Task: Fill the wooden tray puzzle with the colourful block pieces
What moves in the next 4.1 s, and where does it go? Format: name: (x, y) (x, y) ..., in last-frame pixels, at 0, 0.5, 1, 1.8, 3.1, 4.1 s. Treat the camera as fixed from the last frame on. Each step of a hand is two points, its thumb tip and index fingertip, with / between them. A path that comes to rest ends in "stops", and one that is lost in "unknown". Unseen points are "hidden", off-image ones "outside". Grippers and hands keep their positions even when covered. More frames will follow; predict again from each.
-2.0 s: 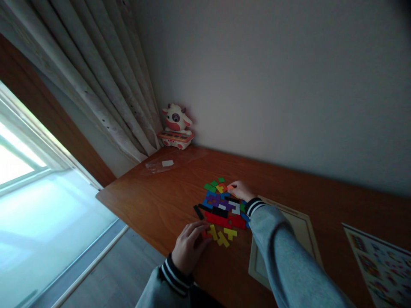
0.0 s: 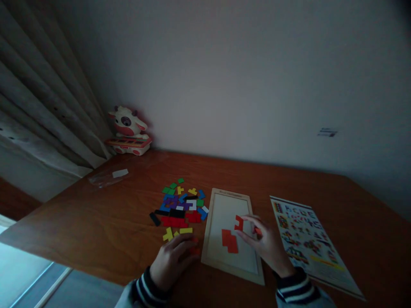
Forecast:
orange U-shaped block: (194, 246) hidden hidden hidden (231, 223) (233, 224)
orange U-shaped block: (258, 230) hidden hidden (250, 223) hidden hidden
left hand: (197, 252)/(198, 244) (228, 220)/(226, 217) (226, 232)/(225, 226) (229, 234)/(229, 228) (233, 238)/(234, 229) (229, 248)/(228, 231)
right hand: (239, 231)/(240, 218) (238, 234)/(236, 221) (240, 233)/(238, 220) (239, 234)/(234, 225) (241, 230)/(238, 224) (239, 231)/(235, 222)

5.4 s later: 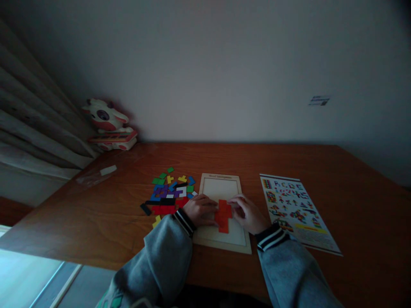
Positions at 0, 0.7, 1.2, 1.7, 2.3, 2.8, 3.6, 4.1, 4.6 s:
orange U-shaped block: hidden (241, 195) (230, 187) (229, 194) (228, 197) (229, 196) (227, 194) (221, 195) (223, 197)
right hand: (235, 210)/(228, 204) (240, 198)/(236, 191) (231, 188)/(230, 186) (232, 196)/(230, 195) (232, 203)/(225, 199) (231, 204)/(225, 201) (232, 198)/(225, 190) (231, 198)/(223, 191) (233, 201)/(225, 196)

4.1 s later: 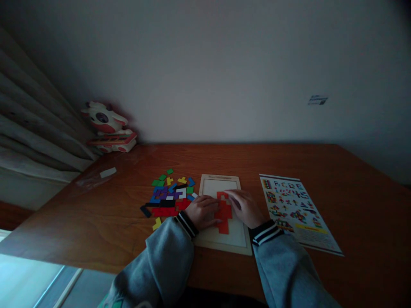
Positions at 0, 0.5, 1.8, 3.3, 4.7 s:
orange U-shaped block: (221, 196) (223, 198) (228, 197) (229, 197) (233, 195)
right hand: (231, 199)/(223, 192) (233, 202)/(225, 197) (232, 204)/(228, 200) (230, 205)/(227, 201) (230, 210)/(227, 203)

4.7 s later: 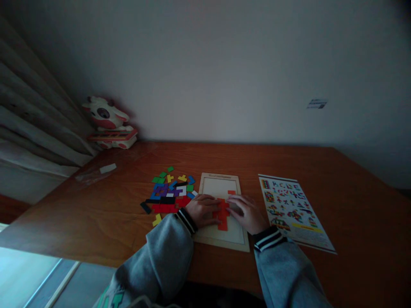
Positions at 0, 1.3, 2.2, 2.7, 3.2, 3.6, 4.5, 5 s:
right hand: (229, 208)/(227, 202) (227, 214)/(224, 206) (228, 212)/(225, 203) (228, 212)/(225, 203) (228, 212)/(225, 203) (228, 212)/(225, 204) (225, 218)/(225, 203) (224, 219)/(225, 204)

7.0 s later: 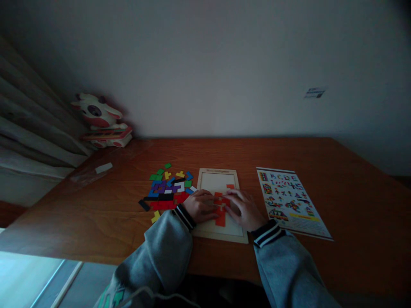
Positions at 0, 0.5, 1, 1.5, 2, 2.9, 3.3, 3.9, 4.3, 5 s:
left hand: (218, 217)/(218, 210) (218, 217)/(219, 210) (219, 218)/(219, 212) (219, 220)/(219, 216) stops
right hand: (227, 206)/(222, 197) (225, 207)/(223, 198) (224, 210)/(223, 199) (226, 206)/(223, 198) (226, 206)/(223, 198) (230, 211)/(214, 196) (229, 210)/(217, 197) (225, 205)/(216, 198) (225, 206)/(217, 200) (234, 198)/(227, 192)

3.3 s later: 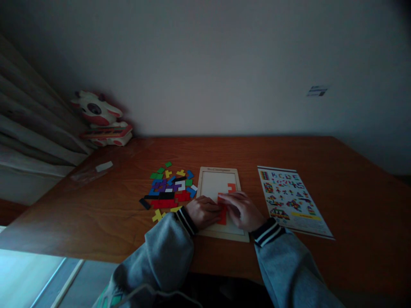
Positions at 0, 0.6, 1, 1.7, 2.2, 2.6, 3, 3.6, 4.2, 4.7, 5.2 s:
right hand: (230, 209)/(218, 196) (227, 204)/(217, 197) (226, 204)/(218, 199) (235, 197)/(228, 191) (232, 199)/(225, 192) (232, 200)/(224, 192) (233, 199)/(226, 192) (233, 198)/(226, 190) (232, 201)/(223, 194) (230, 202)/(222, 196) (231, 202)/(223, 197)

